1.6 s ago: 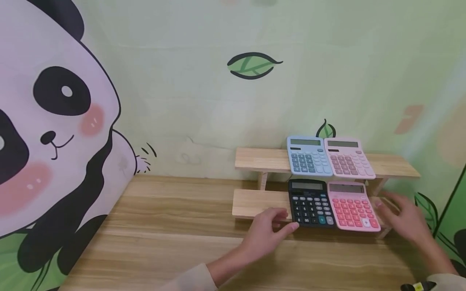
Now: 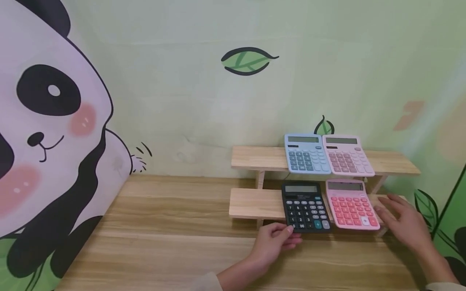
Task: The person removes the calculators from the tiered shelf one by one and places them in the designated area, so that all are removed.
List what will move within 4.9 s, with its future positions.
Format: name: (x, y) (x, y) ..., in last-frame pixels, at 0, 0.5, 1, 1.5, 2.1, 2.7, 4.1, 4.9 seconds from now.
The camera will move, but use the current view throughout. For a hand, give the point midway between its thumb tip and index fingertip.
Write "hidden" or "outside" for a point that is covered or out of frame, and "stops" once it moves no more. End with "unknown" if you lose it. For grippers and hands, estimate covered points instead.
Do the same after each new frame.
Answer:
black calculator: (306, 207) (304, 210) (304, 210) (302, 216) (267, 210) (205, 168) (158, 194) (154, 197)
left hand: (286, 221) (283, 216) (287, 215) (286, 217) (249, 209) (195, 175) (152, 195) (144, 197)

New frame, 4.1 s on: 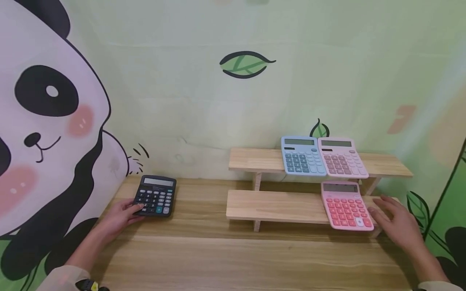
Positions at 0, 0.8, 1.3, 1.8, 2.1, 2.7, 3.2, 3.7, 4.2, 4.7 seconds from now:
left hand: (148, 197) (141, 199) (134, 199) (137, 199) (136, 197) (200, 169) (261, 168) (280, 176) (283, 174) (285, 172)

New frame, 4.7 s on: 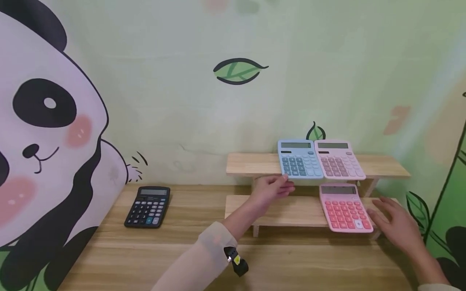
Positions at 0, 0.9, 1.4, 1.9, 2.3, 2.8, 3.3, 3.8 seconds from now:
light blue calculator: (300, 159) (295, 166) (294, 168) (294, 168) (293, 168) (276, 164) (228, 152) (191, 159)
left hand: (282, 175) (277, 182) (277, 186) (278, 178) (279, 174) (262, 170) (217, 160) (184, 165)

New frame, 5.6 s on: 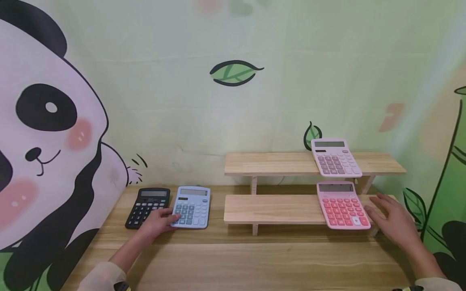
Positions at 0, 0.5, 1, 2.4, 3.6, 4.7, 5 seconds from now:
pale pink calculator: (336, 158) (336, 158) (336, 158) (336, 158) (335, 158) (323, 159) (313, 161)
left hand: (180, 207) (178, 207) (178, 210) (254, 174) (314, 172) (306, 170) (297, 171)

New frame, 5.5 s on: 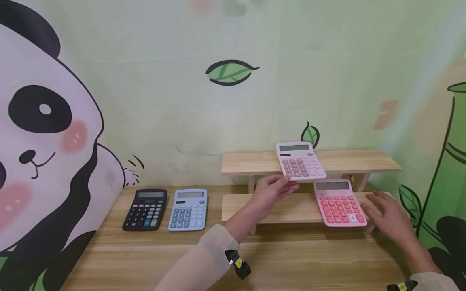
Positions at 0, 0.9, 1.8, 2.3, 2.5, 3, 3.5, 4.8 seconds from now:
pale pink calculator: (300, 161) (301, 161) (302, 170) (299, 170) (294, 168) (241, 165) (193, 174) (131, 234)
left hand: (284, 175) (283, 171) (285, 173) (283, 171) (277, 171) (231, 167) (185, 173) (125, 229)

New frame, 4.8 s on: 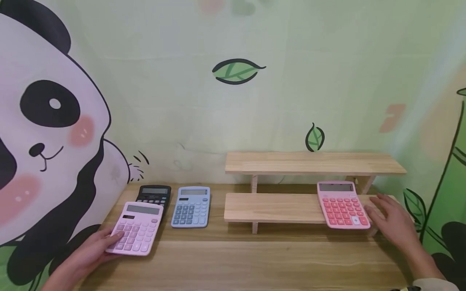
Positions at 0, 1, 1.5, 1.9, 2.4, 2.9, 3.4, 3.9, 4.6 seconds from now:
pale pink calculator: (135, 229) (132, 234) (133, 236) (131, 236) (131, 236) (128, 240) stops
left hand: (129, 224) (123, 228) (124, 229) (122, 230) (121, 225) (157, 198) (217, 186) (263, 172) (306, 206)

